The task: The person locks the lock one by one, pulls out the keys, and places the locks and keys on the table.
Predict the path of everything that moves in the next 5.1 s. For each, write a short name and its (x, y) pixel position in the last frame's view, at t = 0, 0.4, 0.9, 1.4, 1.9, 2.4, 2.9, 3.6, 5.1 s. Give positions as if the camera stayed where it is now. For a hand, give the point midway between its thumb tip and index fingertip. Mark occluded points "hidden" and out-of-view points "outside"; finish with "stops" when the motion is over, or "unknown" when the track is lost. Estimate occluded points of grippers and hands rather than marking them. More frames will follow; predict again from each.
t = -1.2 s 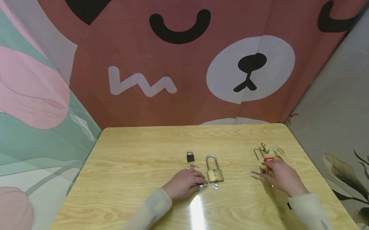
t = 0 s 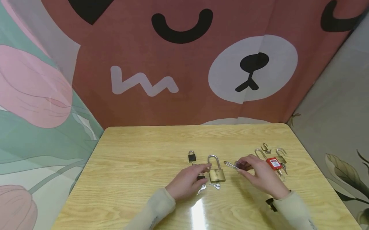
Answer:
small pinkish metallic padlock: (238, 166) (216, 170) (213, 167) (208, 166) (207, 168) (206, 166) (205, 165) (204, 166) (180, 155)
bunch of small silver keys: hidden (224, 169) (221, 165) hidden hidden hidden hidden (212, 167) (182, 162)
left hand: (212, 173) (211, 172) (205, 170) (201, 166) (202, 168) (204, 166) (205, 161) (203, 162) (180, 152)
right hand: (240, 168) (218, 172) (214, 164) (210, 165) (207, 169) (204, 162) (207, 157) (210, 170) (183, 162)

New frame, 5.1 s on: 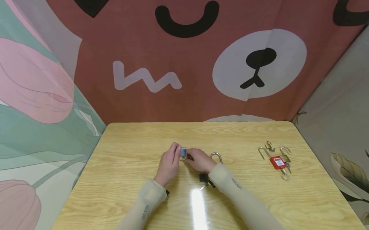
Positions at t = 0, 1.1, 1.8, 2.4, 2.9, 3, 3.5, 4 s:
small pinkish metallic padlock: (183, 153) (179, 152) (181, 153) (177, 153) stops
bunch of small silver keys: (184, 160) (179, 165) stops
left hand: (183, 150) (186, 150) (185, 148) (180, 151) (179, 152) (179, 152) (180, 153) (182, 159)
right hand: (186, 159) (180, 153) (183, 154) (187, 153) (190, 156) (191, 156) (199, 155) (233, 148)

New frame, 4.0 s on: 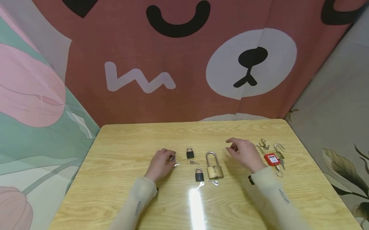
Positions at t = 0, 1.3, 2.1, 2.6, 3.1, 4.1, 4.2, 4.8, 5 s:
red padlock with white label: (272, 160) (263, 153) (214, 153) (206, 155) (205, 158) (201, 160) (201, 160) (199, 161) (198, 161)
silver key on large ring: (278, 170) hidden hidden hidden hidden hidden hidden (209, 159) (209, 159)
left hand: (177, 159) (202, 183) (199, 160) (193, 162) (190, 159) (200, 158) (199, 158) stops
right hand: (228, 146) (262, 153) (213, 153) (205, 154) (205, 156) (200, 154) (201, 153) (208, 162) (207, 162)

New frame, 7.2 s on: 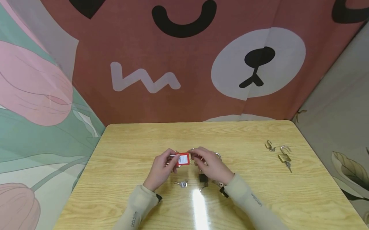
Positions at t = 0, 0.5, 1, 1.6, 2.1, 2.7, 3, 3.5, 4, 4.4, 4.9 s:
red padlock with white label: (183, 159) (187, 163) (189, 171) (189, 174) stops
tiny brass padlock: (269, 146) (269, 146) (269, 146) (269, 146) (269, 146) (269, 146) (269, 146) (267, 144) (266, 146) (264, 141) (239, 141)
left hand: (182, 157) (184, 161) (179, 172) (181, 176) (181, 175) (189, 178) (192, 180) (192, 180) (192, 180) (192, 180) (193, 177)
right hand: (191, 159) (190, 165) (192, 173) (192, 177) (194, 173) (244, 142) (267, 140) (270, 146) (269, 148) (266, 143) (241, 142)

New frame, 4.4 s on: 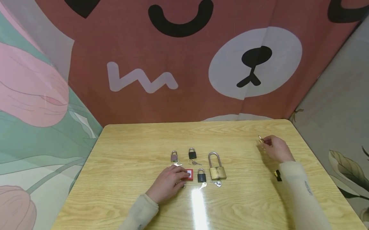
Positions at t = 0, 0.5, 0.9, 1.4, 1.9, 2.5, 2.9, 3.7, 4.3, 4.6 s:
tiny brass padlock: (262, 141) (236, 141) (211, 152) (196, 165) (195, 161) (195, 163) (195, 163) (195, 161) (188, 159) (189, 160)
tiny silver key: hidden hidden (217, 153) (202, 164) hidden hidden hidden (199, 162) (211, 157) (209, 156)
left hand: (190, 180) (191, 177) (192, 165) (193, 163) (194, 164) (193, 167) (193, 166) (196, 163) (190, 162) (190, 163)
right hand: (264, 142) (239, 142) (213, 153) (199, 166) (197, 163) (197, 164) (196, 163) (200, 164) (214, 160) (212, 158)

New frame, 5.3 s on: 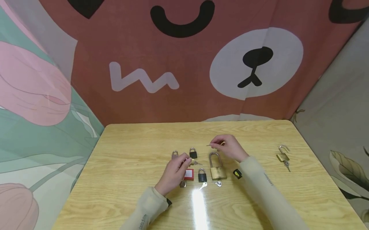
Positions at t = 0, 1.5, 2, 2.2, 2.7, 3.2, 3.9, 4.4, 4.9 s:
tiny brass padlock: (190, 160) (199, 148) (205, 145) (205, 146) stops
medium brass padlock with key: (283, 157) (283, 157) (283, 157) (283, 157) (283, 157) (283, 157) (284, 155) (272, 146) (209, 153)
left hand: (193, 163) (200, 150) (201, 152) (201, 153) (202, 154) (200, 166) (198, 175) (199, 173) (197, 158)
right hand: (212, 146) (199, 150) (205, 145) (205, 147) (206, 149) (242, 142) (284, 157) (271, 148) (211, 154)

